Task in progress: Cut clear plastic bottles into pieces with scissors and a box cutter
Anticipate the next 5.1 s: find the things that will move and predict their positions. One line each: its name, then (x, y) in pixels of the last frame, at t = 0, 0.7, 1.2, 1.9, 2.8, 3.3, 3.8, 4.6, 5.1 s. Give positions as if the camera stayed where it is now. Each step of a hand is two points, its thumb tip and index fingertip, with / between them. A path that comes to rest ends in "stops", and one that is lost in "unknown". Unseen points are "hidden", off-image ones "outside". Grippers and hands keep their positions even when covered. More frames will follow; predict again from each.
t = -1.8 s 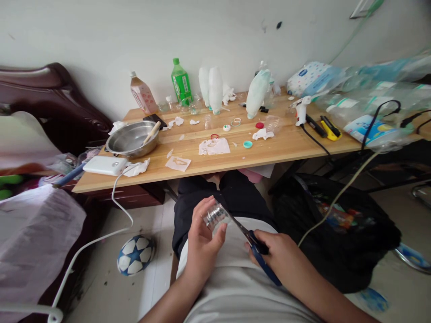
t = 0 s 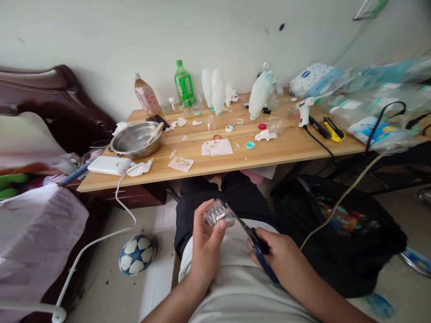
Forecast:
blue-handled scissors: (252, 237) (255, 228) (253, 227) (253, 231) (251, 233) (251, 233) (255, 229) (254, 234) (254, 234)
left hand: (221, 220)/(211, 203) (231, 229)/(215, 203) (230, 224)/(214, 199) (223, 225)/(215, 196) (225, 229)/(219, 200) stops
right hand: (255, 250)/(252, 251) (270, 245)/(262, 235) (267, 240)/(264, 238) (271, 243)/(265, 239) (266, 244)/(264, 243) (267, 242)/(265, 242) (273, 242)/(270, 242) stops

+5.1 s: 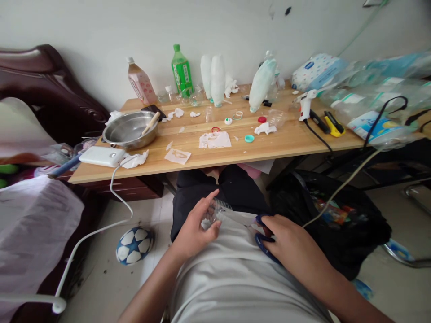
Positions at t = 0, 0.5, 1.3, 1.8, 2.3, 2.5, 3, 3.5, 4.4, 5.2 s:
left hand: (219, 221)/(217, 192) (218, 220)/(217, 192) (218, 221)/(217, 192) (219, 220)/(216, 191) (221, 224)/(219, 192) (221, 224)/(220, 192) (222, 222)/(219, 192) (220, 222)/(219, 192) (221, 218)/(217, 191) (226, 230)/(224, 195)

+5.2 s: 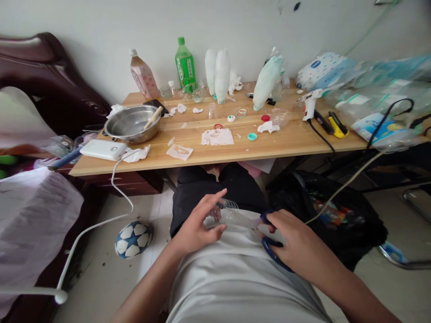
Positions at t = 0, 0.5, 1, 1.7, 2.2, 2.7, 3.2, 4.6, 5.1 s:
blue-handled scissors: (256, 227) (255, 233) (253, 235) (252, 235) (252, 238) (253, 236) (253, 236) (308, 148) (299, 138)
clear ribbed plastic bottle piece: (223, 211) (218, 218) (220, 219) (220, 219) (222, 218) (222, 219) (223, 219) (220, 215) (213, 201)
left hand: (227, 226)/(226, 191) (225, 229)/(223, 197) (223, 228)/(223, 206) (223, 228)/(222, 208) (223, 223)/(223, 207) (224, 224)/(224, 210) (224, 220)/(224, 208) (216, 217)/(219, 202) (216, 211)/(217, 209)
right hand: (272, 236)/(270, 235) (273, 240)/(266, 234) (270, 241)/(269, 241) (269, 241)/(267, 239) (271, 248)/(266, 247) (268, 242)/(267, 242) (269, 242)/(269, 243) (311, 163)/(317, 162) (308, 142)/(304, 141)

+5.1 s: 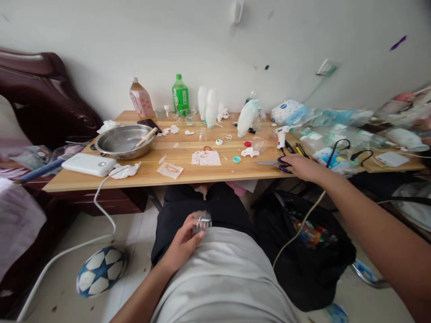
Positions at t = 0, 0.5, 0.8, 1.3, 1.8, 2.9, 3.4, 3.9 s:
clear ribbed plastic bottle piece: (201, 222) (194, 209) (202, 212) (203, 214) (207, 223) (208, 227) stops
left hand: (204, 232)/(205, 230) (192, 222)/(198, 224) (199, 225)/(204, 229) (199, 228)/(206, 232) (207, 239)/(213, 244) (211, 240)/(216, 238) (211, 241)/(217, 243) (209, 237)/(215, 228)
right hand: (283, 167)/(280, 167) (266, 144)/(270, 146) (228, 211)/(225, 200) (218, 220)/(217, 222) (223, 235)/(219, 235) (221, 238)/(219, 241) (222, 240)/(219, 244) (226, 240)/(224, 240)

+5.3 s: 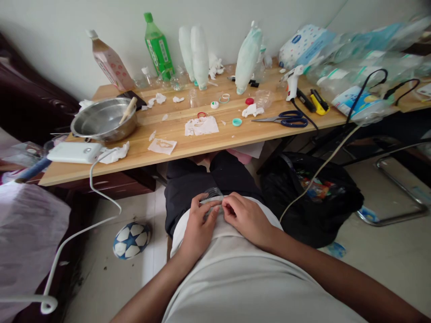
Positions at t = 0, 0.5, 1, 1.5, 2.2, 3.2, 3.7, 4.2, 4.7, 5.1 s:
blue-handled scissors: (283, 119) (283, 119) (283, 119) (283, 119) (283, 119) (283, 119) (283, 119) (276, 120) (273, 122) (284, 115)
clear ribbed plastic bottle piece: (212, 197) (213, 197) (212, 196) (210, 194) (211, 192) (206, 188) (191, 182) (185, 192) (180, 195) (177, 187)
left hand: (215, 207)/(221, 203) (215, 206)/(222, 204) (214, 205)/(221, 204) (212, 203)/(219, 202) (212, 205)/(218, 201) (207, 200)/(212, 198) (189, 190)/(193, 197) (189, 203)/(162, 172) (192, 211)/(174, 195) (176, 194)/(162, 180)
right hand: (229, 207)/(226, 212) (230, 208)/(227, 211) (226, 207)/(224, 206) (229, 205)/(225, 208) (223, 200)/(223, 199) (247, 180)/(247, 178) unknown

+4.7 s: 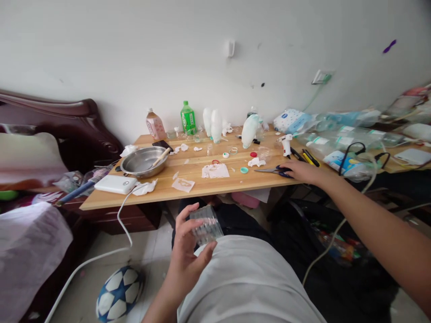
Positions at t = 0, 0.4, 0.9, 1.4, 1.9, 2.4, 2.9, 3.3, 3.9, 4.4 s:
clear ribbed plastic bottle piece: (205, 225) (202, 219) (216, 230) (216, 231) (208, 231) (205, 228) (209, 234) (209, 233) (213, 230) (222, 227)
left hand: (213, 241)/(202, 224) (202, 224)/(189, 212) (206, 225)/(213, 222) (202, 220)/(208, 215) (199, 216)/(204, 215) (197, 216)/(203, 215) (221, 231)/(220, 230) (221, 230)/(222, 230) (217, 226)/(218, 228) (216, 224)/(218, 222)
right hand: (284, 171)/(279, 170) (274, 193)/(265, 187) (209, 246)/(204, 207) (221, 234)/(213, 211) (222, 225)/(226, 227) (226, 220)/(230, 215) (227, 226)/(223, 215) (226, 231)/(215, 221) (228, 223)/(224, 216) (233, 224)/(229, 225)

